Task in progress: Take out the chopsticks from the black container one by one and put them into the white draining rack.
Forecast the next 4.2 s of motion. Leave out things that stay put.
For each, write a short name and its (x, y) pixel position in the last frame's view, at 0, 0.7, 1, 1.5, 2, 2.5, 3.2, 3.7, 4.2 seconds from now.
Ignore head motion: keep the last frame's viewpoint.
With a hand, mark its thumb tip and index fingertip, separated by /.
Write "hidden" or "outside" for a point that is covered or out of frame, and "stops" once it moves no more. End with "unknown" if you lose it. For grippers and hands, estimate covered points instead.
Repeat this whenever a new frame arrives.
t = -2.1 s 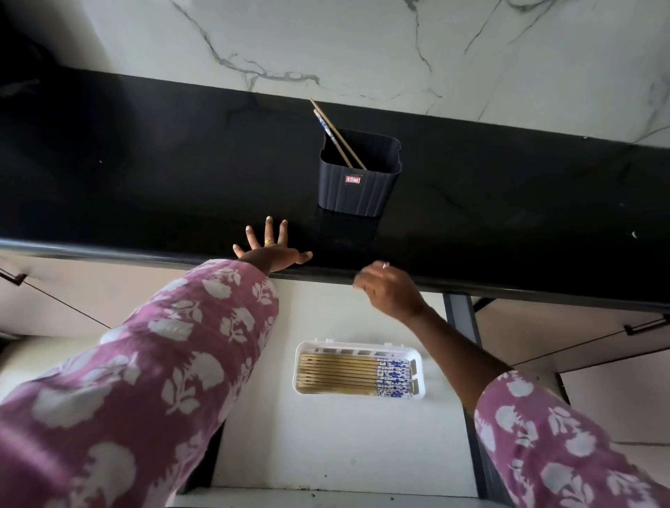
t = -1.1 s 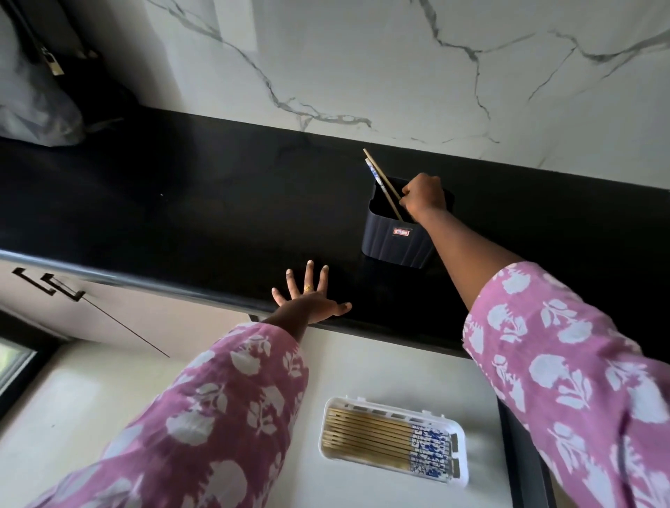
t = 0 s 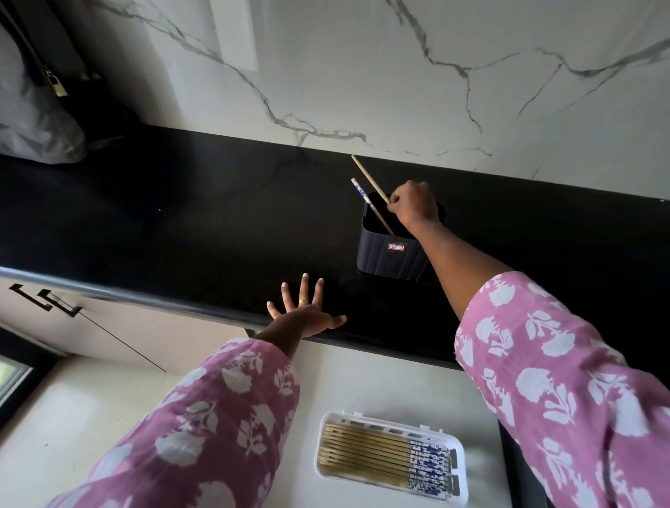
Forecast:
wooden chopstick with blue-white end: (385, 198) (462, 155) (400, 316) (379, 439) (383, 441) hidden hidden hidden hidden
wooden chopstick with blue-white end: (381, 219) (381, 219) (381, 219) (381, 219) (381, 219) (381, 219) (381, 218) (392, 198) (490, 185)
left hand: (346, 320)/(322, 281) (348, 321)/(323, 285) (348, 322)/(323, 286) (347, 321)/(323, 284) (347, 320)/(324, 284) (348, 319)/(323, 285) (347, 320)/(321, 281) (349, 319)/(324, 279) (358, 304)/(325, 285)
right hand: (392, 201)/(394, 201) (449, 182)/(451, 174) (403, 334)/(401, 320) (393, 457)/(386, 455) (398, 456)/(394, 458) (398, 333)/(400, 333) (380, 213)/(384, 209) (382, 187)/(387, 185) (509, 166)/(508, 169)

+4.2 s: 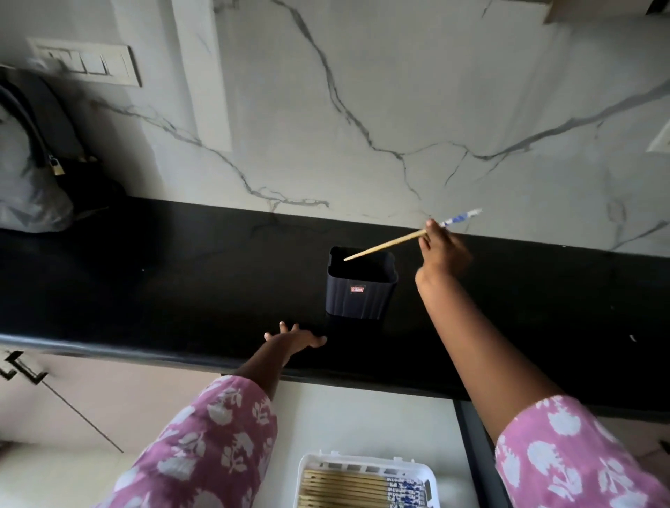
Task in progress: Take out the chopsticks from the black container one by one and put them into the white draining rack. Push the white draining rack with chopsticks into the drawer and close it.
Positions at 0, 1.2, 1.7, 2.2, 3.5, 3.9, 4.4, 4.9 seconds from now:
wooden chopstick with blue-white end: (414, 235) (397, 327) (380, 380) (360, 482) hidden hidden hidden hidden
white draining rack: (366, 486) (366, 486) (366, 486) (366, 486) (366, 486) (366, 493) (367, 495) outside
left hand: (327, 340)/(297, 328) (382, 281)/(390, 282) (326, 347)/(303, 327) (317, 372)/(288, 340) (312, 360)/(289, 331) (289, 441)/(280, 405) (290, 495)/(297, 483) outside
right hand: (425, 222)/(425, 224) (386, 330)/(394, 336) (374, 387)/(378, 379) (362, 490)/(365, 493) (387, 478)/(379, 476) (433, 492)/(434, 486) outside outside

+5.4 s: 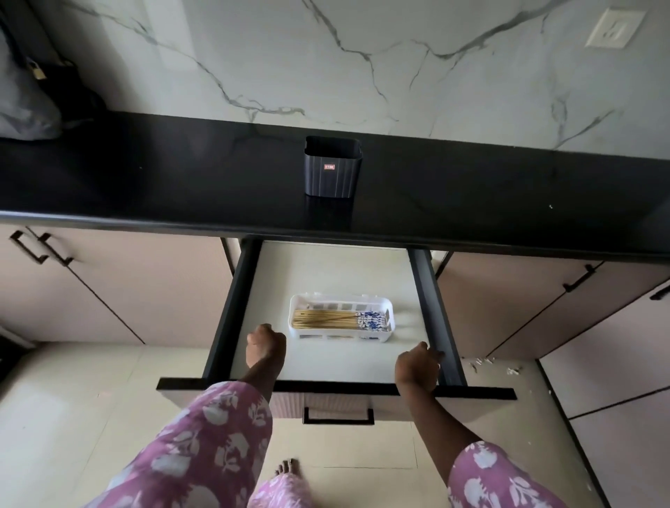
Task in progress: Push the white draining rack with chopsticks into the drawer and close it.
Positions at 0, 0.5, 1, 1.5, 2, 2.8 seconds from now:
kitchen drawer with white interior: (335, 322) (340, 325) (338, 302) (338, 275) (339, 261) (339, 261)
black ribbed container: (332, 167) (332, 167) (332, 167) (332, 167) (332, 167) (346, 169)
left hand: (268, 342)/(268, 330) (289, 371)/(237, 375) (289, 328)/(249, 323) (281, 273)/(256, 270) (292, 170)/(275, 172) (317, 151)/(318, 164)

